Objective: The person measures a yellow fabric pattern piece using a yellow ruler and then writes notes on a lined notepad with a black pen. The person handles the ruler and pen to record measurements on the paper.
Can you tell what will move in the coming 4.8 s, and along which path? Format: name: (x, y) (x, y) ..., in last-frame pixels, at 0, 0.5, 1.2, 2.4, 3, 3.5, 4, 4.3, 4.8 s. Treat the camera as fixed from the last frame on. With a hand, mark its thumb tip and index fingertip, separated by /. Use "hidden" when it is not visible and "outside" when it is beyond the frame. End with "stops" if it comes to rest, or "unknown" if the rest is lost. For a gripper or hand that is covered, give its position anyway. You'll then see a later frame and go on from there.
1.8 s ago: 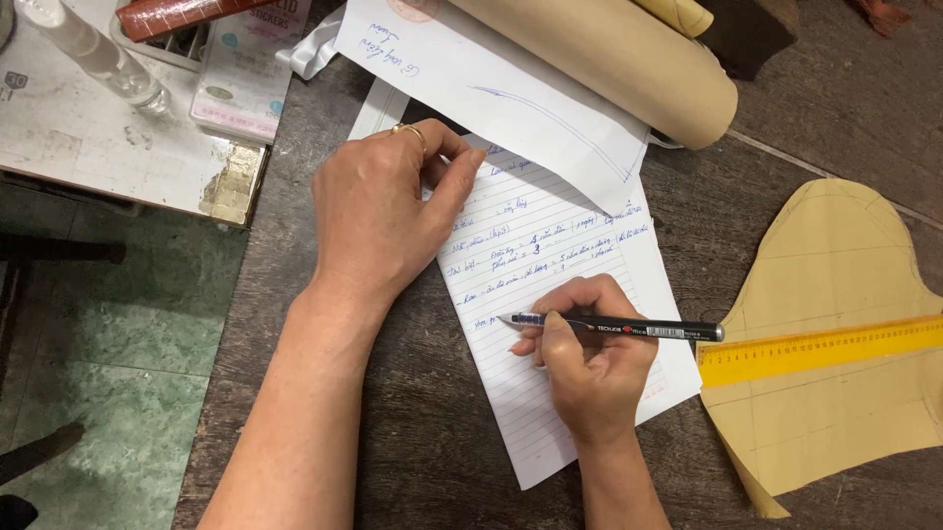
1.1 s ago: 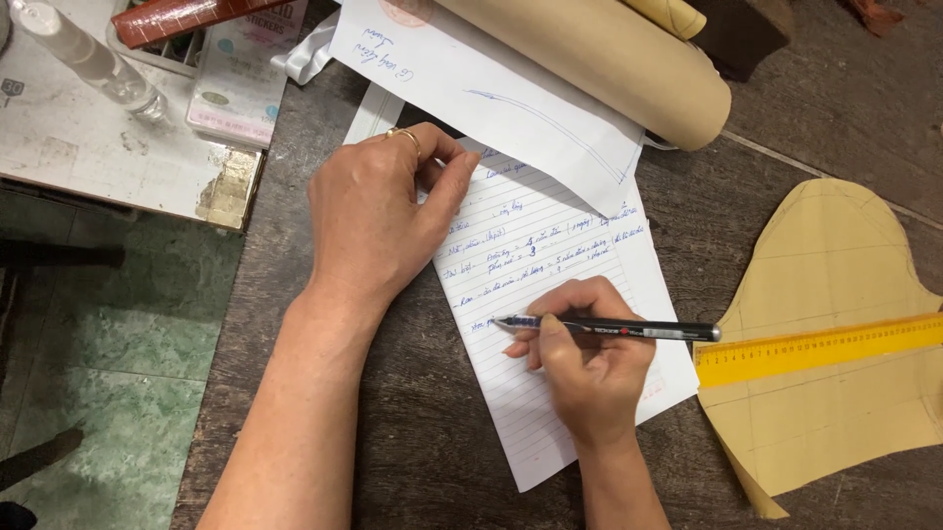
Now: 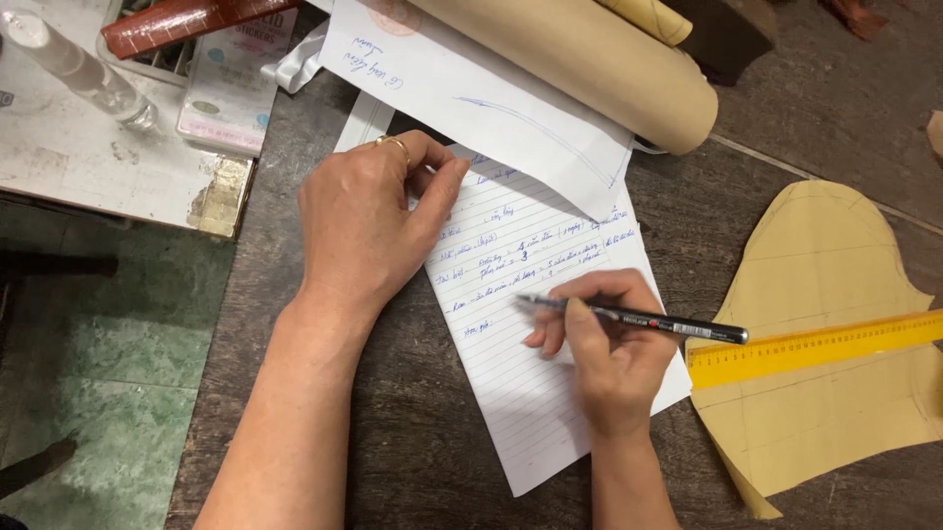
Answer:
black pen: (632, 317) (627, 304) (619, 315) (659, 299) (669, 297) (671, 294) (670, 293) (683, 287) (683, 290)
right hand: (564, 305)/(566, 299) (572, 296)/(561, 297) (560, 303)/(554, 298) (601, 286)/(596, 285) (610, 287)/(599, 283) (615, 280)/(609, 279) (616, 283)/(609, 281) (626, 276)/(619, 277) (625, 276)/(619, 277)

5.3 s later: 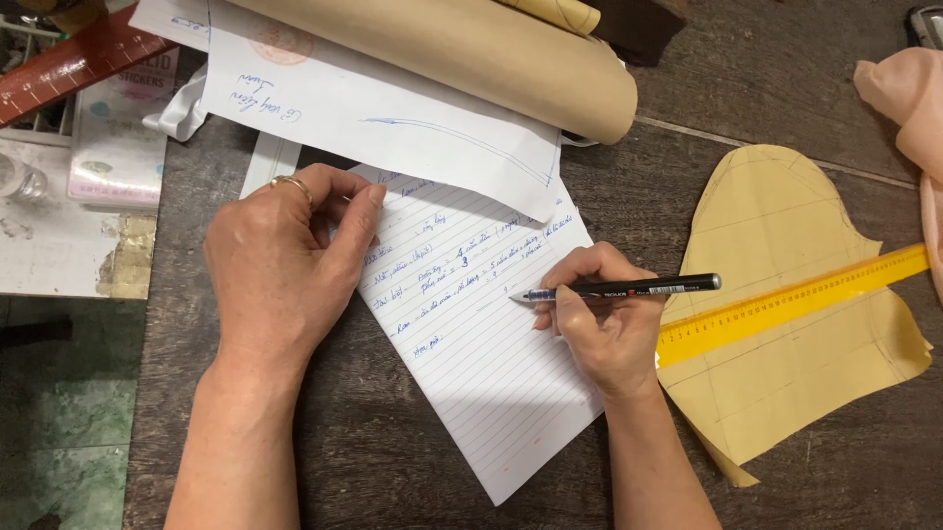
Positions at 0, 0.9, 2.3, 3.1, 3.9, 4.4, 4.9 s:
black pen: (616, 289) (629, 276) (638, 271) (645, 267) stops
right hand: (561, 286)/(553, 287) (572, 265)/(573, 263) (581, 265)/(575, 267) (589, 264)/(582, 266) stops

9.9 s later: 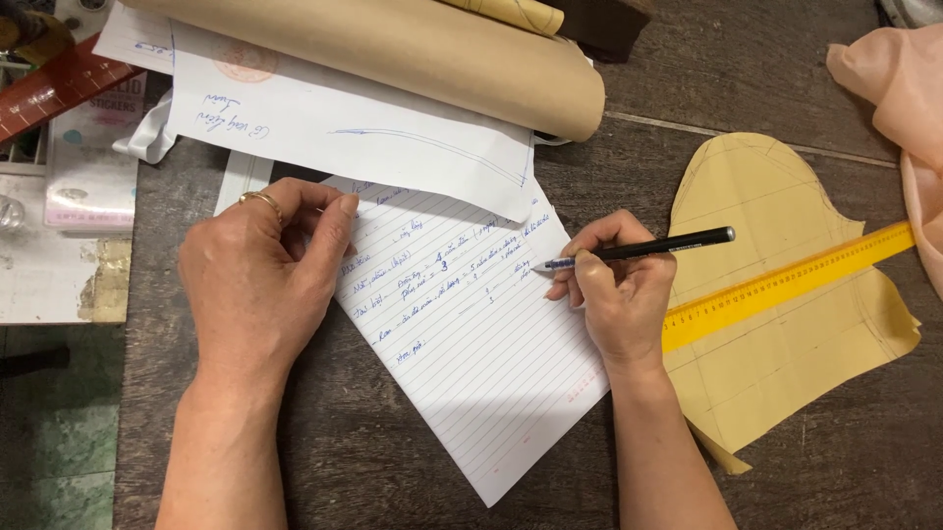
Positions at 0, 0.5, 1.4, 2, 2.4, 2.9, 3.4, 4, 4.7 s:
black pen: (634, 250) (638, 249) (649, 251) (645, 248) (649, 248) (650, 248) (670, 287) (628, 315) (575, 330)
left hand: (350, 200)/(340, 213) (348, 200)/(340, 214) (347, 201)/(339, 210) (350, 200)/(342, 207) (347, 199)/(343, 210) (351, 192)/(346, 209) (339, 201)/(341, 212) (333, 200)/(337, 206) (275, 166)/(284, 186)
right hand: (584, 259)/(575, 259) (587, 256)/(577, 258) (596, 251)/(590, 254) (597, 247)/(587, 254) (600, 246)/(591, 251) (596, 233)/(597, 237) (612, 261)/(612, 256) (571, 304)/(564, 292) (512, 319)/(513, 314)

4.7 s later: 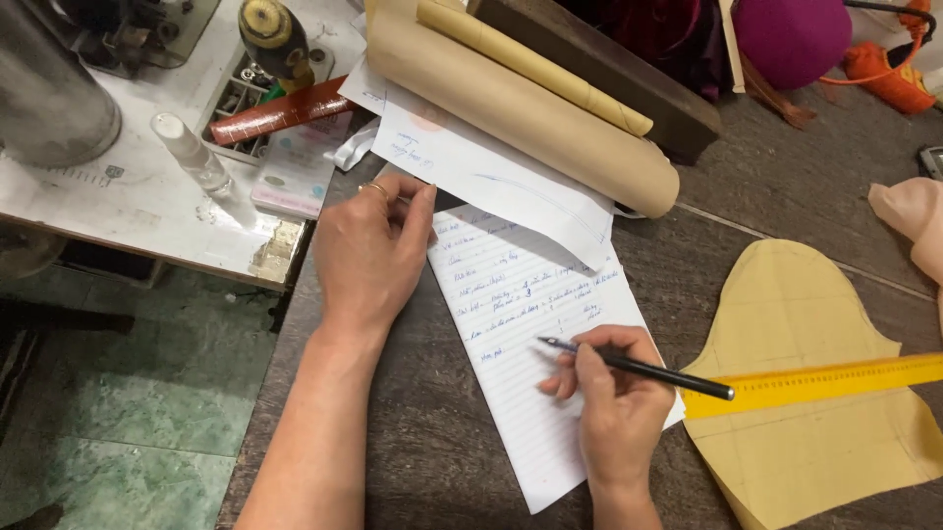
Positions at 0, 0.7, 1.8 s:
black pen: (635, 367) (684, 355) (585, 396)
left hand: (431, 189)/(428, 206) (433, 187)/(430, 203) (453, 200)/(448, 219)
right hand: (581, 348)/(581, 344) (632, 328)/(636, 334) (527, 385)/(521, 379)

